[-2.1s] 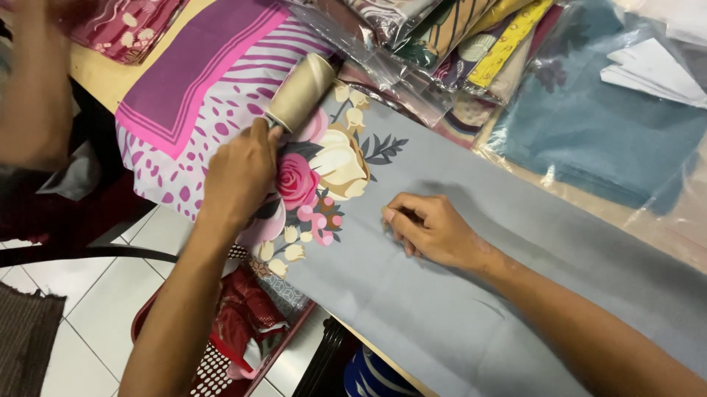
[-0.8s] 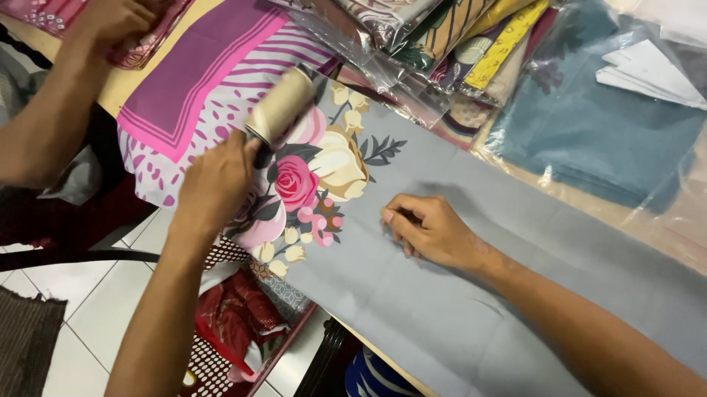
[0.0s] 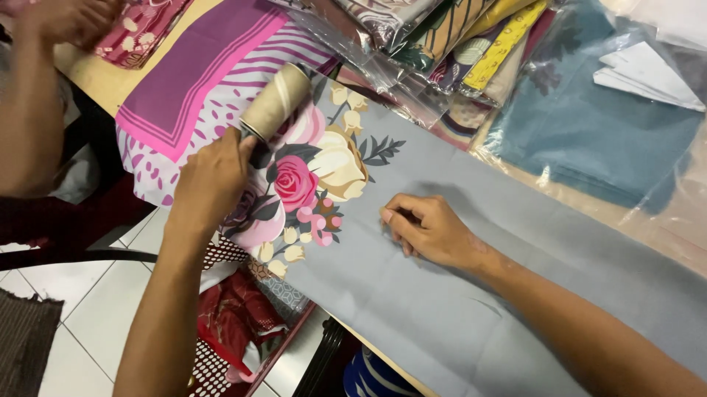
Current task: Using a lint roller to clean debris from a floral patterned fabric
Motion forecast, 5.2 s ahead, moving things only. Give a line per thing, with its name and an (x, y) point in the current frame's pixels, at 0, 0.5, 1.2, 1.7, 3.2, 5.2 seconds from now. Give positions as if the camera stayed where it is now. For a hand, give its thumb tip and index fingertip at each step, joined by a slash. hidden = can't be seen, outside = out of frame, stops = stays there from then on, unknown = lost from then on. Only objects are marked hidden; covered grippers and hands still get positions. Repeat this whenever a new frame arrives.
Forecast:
lint roller with white handle: (275, 101) (288, 203) (255, 230) (250, 235) (263, 227) outside
left hand: (256, 145)/(243, 152) (255, 242)/(248, 254) (226, 268)/(231, 279) (219, 278)/(223, 288) (236, 273)/(230, 281) outside/(566, 361)
right hand: (389, 215)/(386, 227) (386, 213)/(389, 230) (387, 213)/(390, 230) (387, 213)/(391, 230) (387, 213)/(390, 230) outside/(632, 384)

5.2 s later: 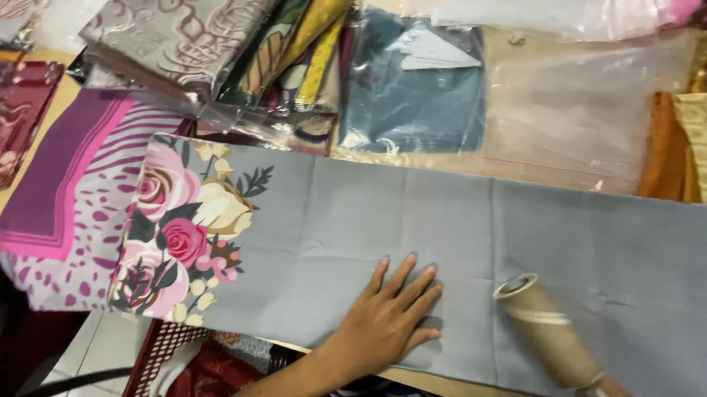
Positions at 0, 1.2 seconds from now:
lint roller with white handle: (549, 331) outside
left hand: (441, 333)/(439, 287) (301, 358)/(309, 315)
right hand: (572, 305)/(546, 289) outside/(673, 387)

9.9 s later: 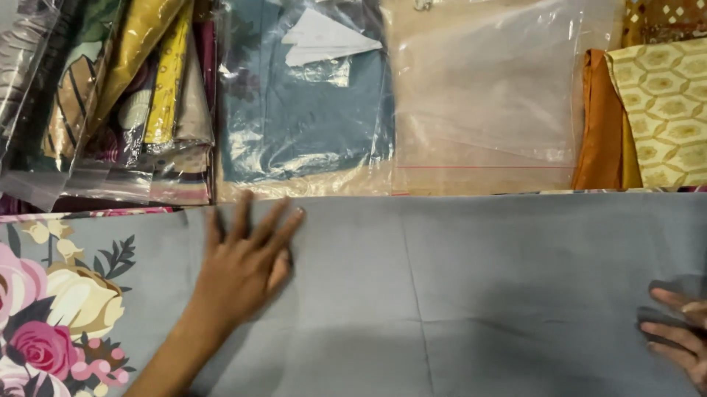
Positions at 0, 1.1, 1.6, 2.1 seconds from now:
left hand: (290, 260)/(302, 215) (419, 265)/(421, 199) outside/(479, 358) outside/(474, 353)
right hand: outside/(675, 294) (705, 372)/(670, 313) outside outside

